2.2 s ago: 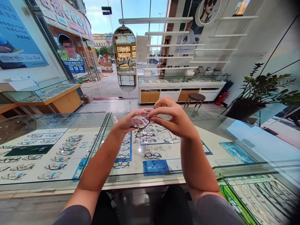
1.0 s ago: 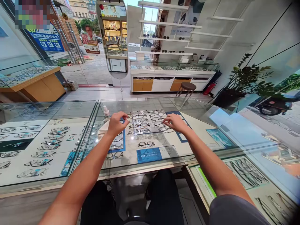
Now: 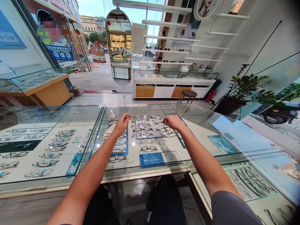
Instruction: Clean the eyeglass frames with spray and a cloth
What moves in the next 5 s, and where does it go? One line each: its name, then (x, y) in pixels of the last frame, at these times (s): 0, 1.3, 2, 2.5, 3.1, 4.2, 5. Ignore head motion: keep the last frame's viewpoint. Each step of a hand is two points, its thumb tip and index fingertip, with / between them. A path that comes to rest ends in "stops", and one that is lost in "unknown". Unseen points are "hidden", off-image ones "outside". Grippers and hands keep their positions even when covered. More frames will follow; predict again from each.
rectangular dark-rimmed eyeglasses: (161, 120) (139, 117) (136, 118) (134, 119) (134, 119) (141, 118) (136, 118)
left hand: (130, 118)/(131, 118) (128, 121)/(127, 116) (129, 120)/(129, 118) (131, 118)/(131, 119) (134, 122)/(131, 122) (118, 113)/(114, 110) (137, 122)/(134, 122)
right hand: (166, 122)/(163, 123) (142, 118)/(139, 117) (140, 121)/(135, 120) (137, 121)/(133, 121) (136, 120)/(137, 120) (141, 118)/(143, 120) (141, 117)/(143, 119)

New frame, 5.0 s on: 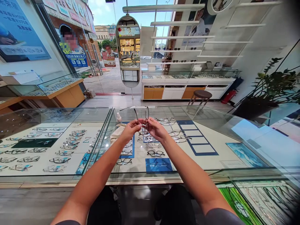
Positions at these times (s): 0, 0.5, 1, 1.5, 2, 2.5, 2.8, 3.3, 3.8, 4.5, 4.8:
rectangular dark-rimmed eyeglasses: (142, 121) (141, 122) (139, 121) (151, 116) (155, 115) (155, 115) (152, 117) (147, 119) (141, 126) (145, 121) (147, 119)
small spray bottle: (119, 118) (119, 118) (119, 118) (119, 118) (119, 118) (119, 118) (125, 118) (128, 121) (133, 123) (135, 128) (123, 118)
left hand: (143, 125)/(140, 125) (136, 120)/(132, 120) (133, 117)/(129, 117) (130, 117)/(126, 113) (118, 113)/(113, 111) (123, 119)/(121, 117) (127, 117)/(127, 115) (124, 112)/(130, 121) (134, 120)/(134, 128) (141, 127)/(135, 132) (129, 117)/(126, 119)
right hand: (147, 120)/(149, 122) (150, 117)/(149, 120) (147, 121)/(146, 119) (155, 117)/(155, 115) (156, 116)/(157, 115) (155, 117)/(157, 117) (153, 117)/(153, 119) (147, 120)/(148, 122) (140, 127)/(141, 128) (145, 122)/(145, 123) (147, 120)/(148, 122)

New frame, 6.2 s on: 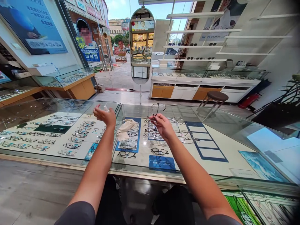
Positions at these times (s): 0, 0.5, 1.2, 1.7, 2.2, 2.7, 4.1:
beige cleaning cloth: (126, 129) (130, 121) (135, 120) (143, 124) (145, 129) (148, 128) (152, 122)
left hand: (109, 109)/(100, 106) (133, 120)/(129, 121) (139, 112)/(137, 114) (147, 121)/(143, 124) (150, 127)/(144, 125) (152, 124)/(140, 125) (153, 122)/(153, 119)

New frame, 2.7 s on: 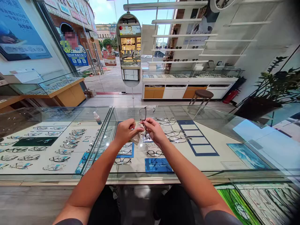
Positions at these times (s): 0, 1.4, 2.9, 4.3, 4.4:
beige cleaning cloth: (138, 134) (141, 128) (147, 135) (134, 121) (135, 120)
left hand: (144, 128)/(132, 130) (144, 126)/(145, 122) (144, 128)/(146, 125) (131, 116)/(137, 118) (130, 115)/(137, 117)

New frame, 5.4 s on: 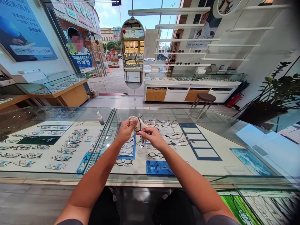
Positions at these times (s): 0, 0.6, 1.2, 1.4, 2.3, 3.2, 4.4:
rectangular dark-rimmed eyeglasses: (141, 129) (140, 128) (143, 126) (143, 126) (142, 121) (149, 120) (135, 89)
beige cleaning cloth: (138, 124) (137, 123) (140, 126) (141, 127) (136, 120) hidden (126, 126)
left hand: (138, 120)/(139, 123) (139, 121)/(138, 121) (140, 124)/(140, 123) (141, 125)/(142, 125) (134, 118)/(136, 116) (128, 119)/(125, 112) (134, 92)/(113, 79)
right hand: (139, 132)/(137, 135) (140, 130)/(139, 134) (147, 124)/(148, 132) (148, 123)/(150, 133) (145, 126)/(145, 128) (152, 121)/(149, 121) (150, 98)/(158, 82)

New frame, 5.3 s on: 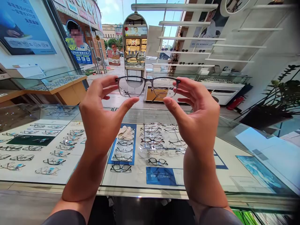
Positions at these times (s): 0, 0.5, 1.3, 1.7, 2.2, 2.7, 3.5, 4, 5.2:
left hand: (139, 98)/(121, 77) (138, 97)/(123, 78) (139, 97)/(123, 77) (136, 99)/(123, 76) (140, 100)/(122, 77) (144, 100)/(122, 77) (142, 102)/(122, 77) (143, 101)/(119, 73) (145, 100)/(122, 78)
right hand: (165, 101)/(175, 79) (172, 99)/(177, 78) (172, 100)/(183, 79) (175, 100)/(182, 79) (174, 102)/(183, 78) (173, 98)/(177, 78) (173, 99)/(179, 79) (192, 88)/(182, 79) (184, 85)/(179, 82)

